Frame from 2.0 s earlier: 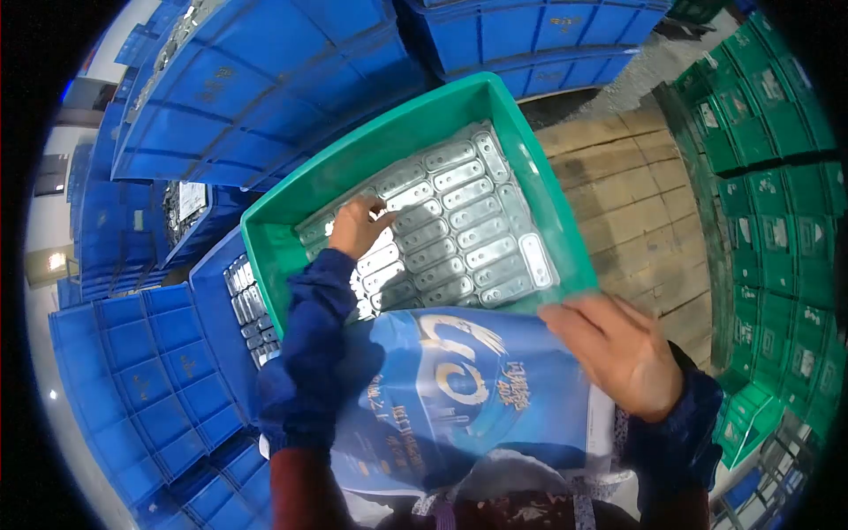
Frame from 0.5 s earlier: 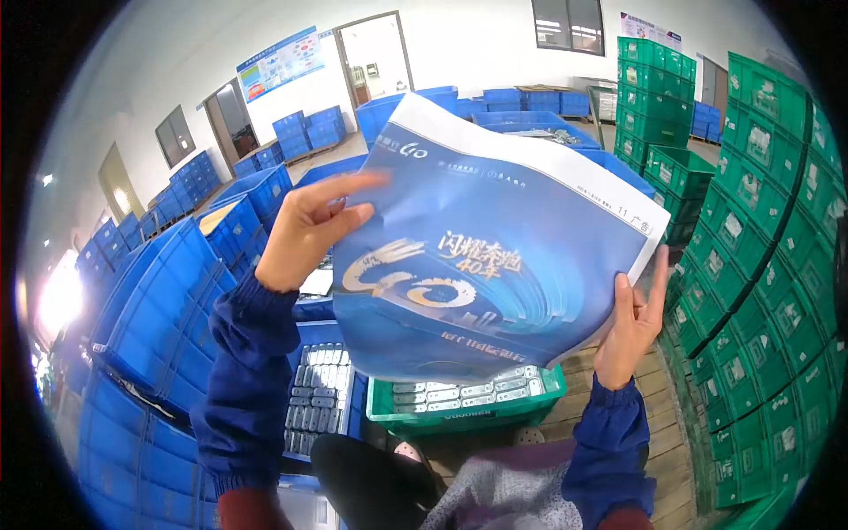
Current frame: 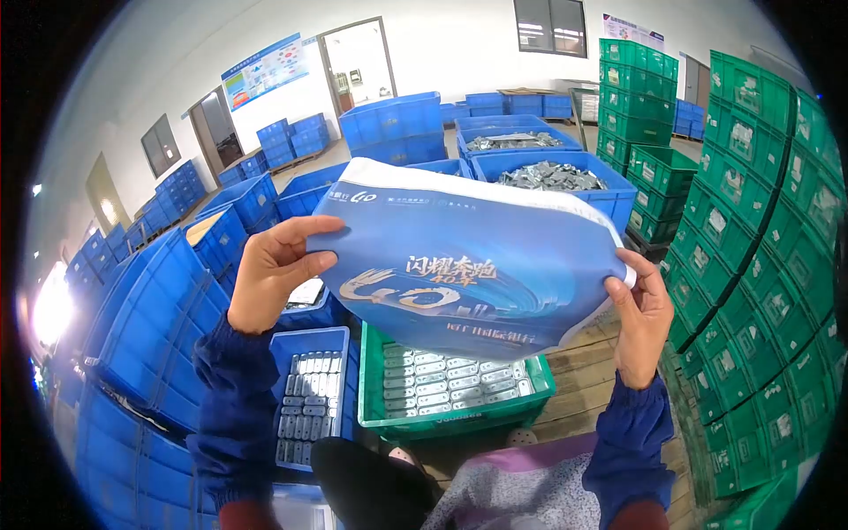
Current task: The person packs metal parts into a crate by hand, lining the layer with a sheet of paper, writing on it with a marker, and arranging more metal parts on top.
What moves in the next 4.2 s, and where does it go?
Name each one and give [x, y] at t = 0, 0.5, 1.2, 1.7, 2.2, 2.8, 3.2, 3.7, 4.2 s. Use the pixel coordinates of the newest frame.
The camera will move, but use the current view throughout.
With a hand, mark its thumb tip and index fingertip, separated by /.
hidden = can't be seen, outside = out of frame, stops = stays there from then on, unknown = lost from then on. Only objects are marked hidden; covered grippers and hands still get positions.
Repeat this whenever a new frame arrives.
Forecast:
blue printed paper sheet: [470, 262] [463, 279] [468, 299] [475, 319] [490, 320] [494, 324] [484, 351] [471, 338] [470, 305]
left hand: [334, 259]/[343, 228] [326, 269]/[328, 252] [330, 278]/[331, 276] [407, 250]/[405, 245] [427, 274]/[402, 248] [340, 260]/[337, 256] [321, 267]/[319, 263] [322, 277]/[317, 281] [304, 245]/[297, 247]
right hand: [608, 282]/[618, 255] [610, 272]/[614, 257] [605, 268]/[607, 260] [485, 285]/[479, 230] [476, 284]/[484, 270] [610, 279]/[590, 254] [564, 382]/[570, 360] [606, 333]/[591, 315] [633, 284]/[623, 277]

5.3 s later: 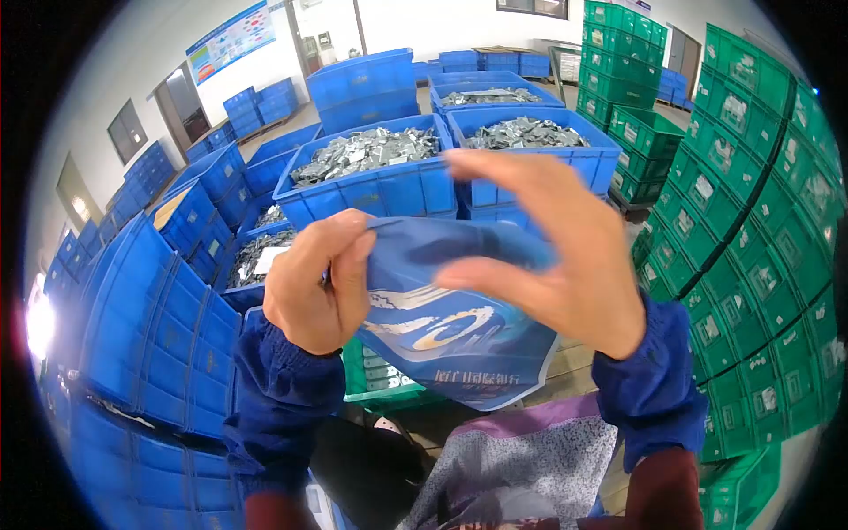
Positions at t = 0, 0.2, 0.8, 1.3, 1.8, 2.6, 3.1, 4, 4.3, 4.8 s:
blue printed paper sheet: [450, 311] [449, 307] [446, 270] [441, 312] [424, 266] [202, 369] [327, 320] [446, 358] [431, 387] [418, 362]
left hand: [353, 233]/[329, 213] [328, 224]/[300, 210] [288, 169]/[267, 147] [239, 175]/[234, 160] [264, 186]/[265, 177] [298, 365]/[260, 332] [196, 313]/[168, 289] [319, 350]/[316, 333] [328, 342]/[332, 347] [327, 339]/[324, 343]
right hand: [479, 252]/[488, 172] [476, 254]/[483, 236] [610, 245]/[603, 197] [584, 245]/[569, 224] [576, 222]/[554, 212] [288, 327]/[285, 237] [502, 241]/[497, 225] [613, 227]/[612, 212] [526, 303]/[531, 301] [490, 323]/[496, 322]

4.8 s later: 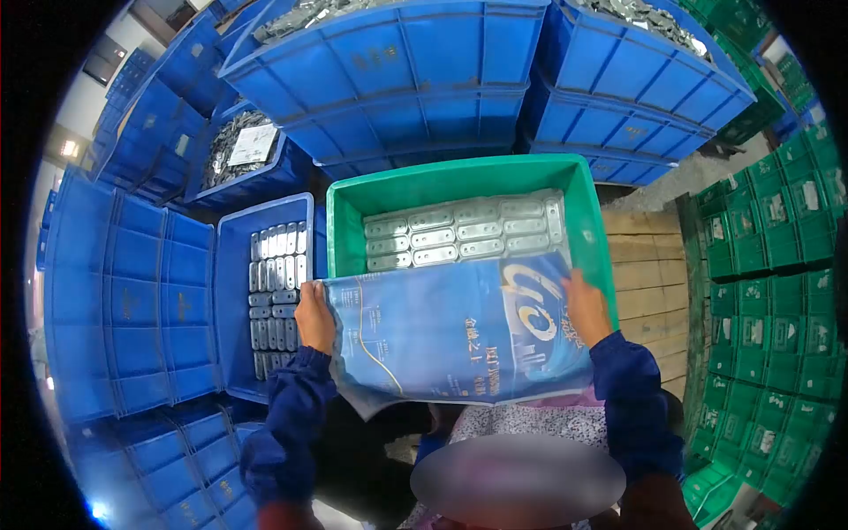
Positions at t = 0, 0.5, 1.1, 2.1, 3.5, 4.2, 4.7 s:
blue printed paper sheet: [457, 334] [475, 325] [485, 312] [479, 316] [468, 271] [466, 275] [473, 269]
left hand: [318, 286]/[316, 289] [433, 239]/[428, 233] [453, 242]/[448, 240] [413, 248]/[402, 240] [431, 250]/[403, 216] [418, 251]/[390, 222] [460, 318]/[449, 258]
right hand: [566, 282]/[573, 281] [573, 281]/[581, 282] [576, 280]/[585, 282] [586, 252]/[592, 250] [523, 285]/[529, 238] [518, 236]/[534, 204] [502, 305]/[506, 245]

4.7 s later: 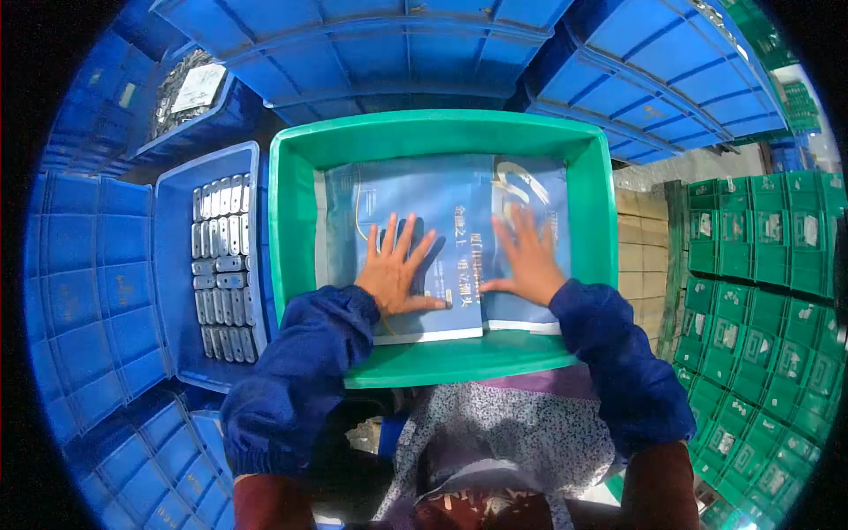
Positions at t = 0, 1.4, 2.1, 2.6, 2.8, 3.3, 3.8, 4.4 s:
blue printed paper sheet: [453, 245] [452, 248] [432, 256] stops
white marker pen: hidden hidden hidden [246, 421] [249, 416] [244, 520] [510, 209] [433, 198]
black marker cap: hidden hidden hidden [258, 420] [257, 416] outside [373, 324] [396, 203]
left hand: [434, 303]/[424, 230] [414, 326]/[419, 242] [265, 355]/[245, 291] [269, 436]/[259, 430] [266, 418]/[265, 413] [239, 525]/[221, 516] [379, 320]/[370, 309] [399, 203]/[394, 194]
right hand: [484, 290]/[495, 220] [543, 306]/[545, 297] [497, 266]/[499, 200] [437, 358]/[417, 312] [411, 401]/[372, 369] [265, 517]/[253, 476] [493, 192]/[480, 188] [422, 195]/[420, 181]

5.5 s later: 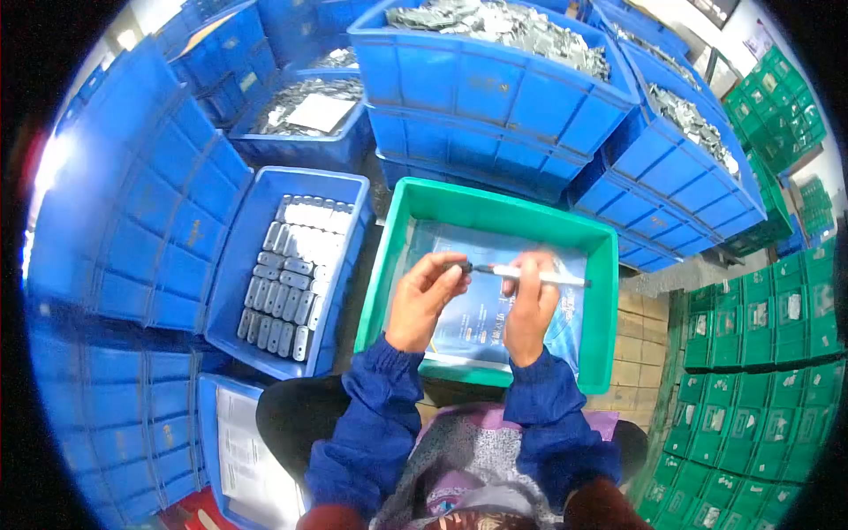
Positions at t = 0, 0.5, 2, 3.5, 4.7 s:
white marker pen: [530, 274] outside [257, 428] stops
black marker cap: [458, 266] [351, 513] [259, 449] stops
stack of oblong metal plates: hidden hidden [307, 349] [433, 300] [407, 319]
stack of oblong metal plates: hidden hidden hidden [348, 324] [312, 309]
left hand: [456, 270]/[461, 256] [354, 527]/[353, 508] [241, 416]/[238, 409] [340, 298]/[355, 299] [298, 284]/[319, 285]
right hand: [529, 259]/[516, 268] [401, 517]/[397, 516] [302, 353]/[296, 347] [418, 311]/[417, 288] [413, 327]/[413, 311]

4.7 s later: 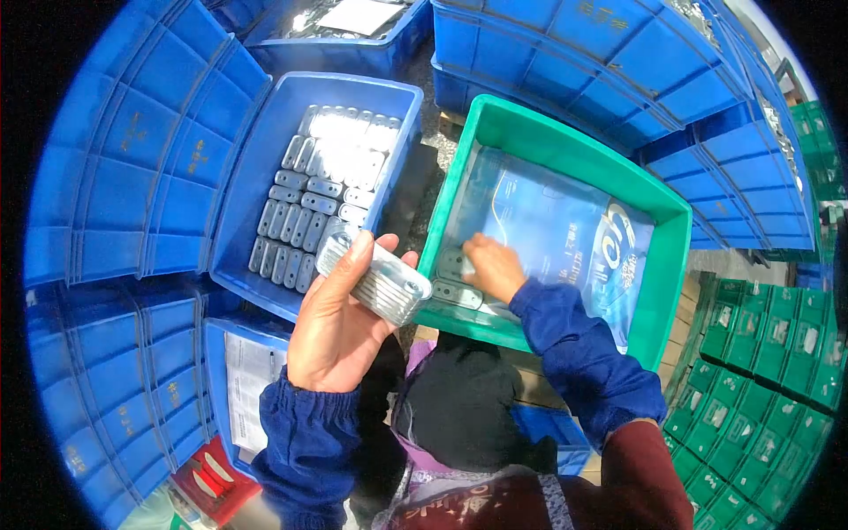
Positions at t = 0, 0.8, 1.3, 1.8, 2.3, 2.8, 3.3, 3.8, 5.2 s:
stack of oblong metal plates: [462, 265] [469, 234] [472, 215] [482, 195] stops
stack of oblong metal plates: [375, 276] [375, 274] [376, 273] [377, 274] [377, 274] [375, 272] [413, 267] [493, 173] [510, 295]
right hand: [470, 275]/[472, 257] [479, 248]/[481, 228] [482, 229]/[484, 215] [491, 194]/[492, 184] [484, 224]/[486, 221] [488, 208]/[485, 203] [431, 306]/[425, 251] [501, 190]/[500, 166] [516, 312]/[515, 286]

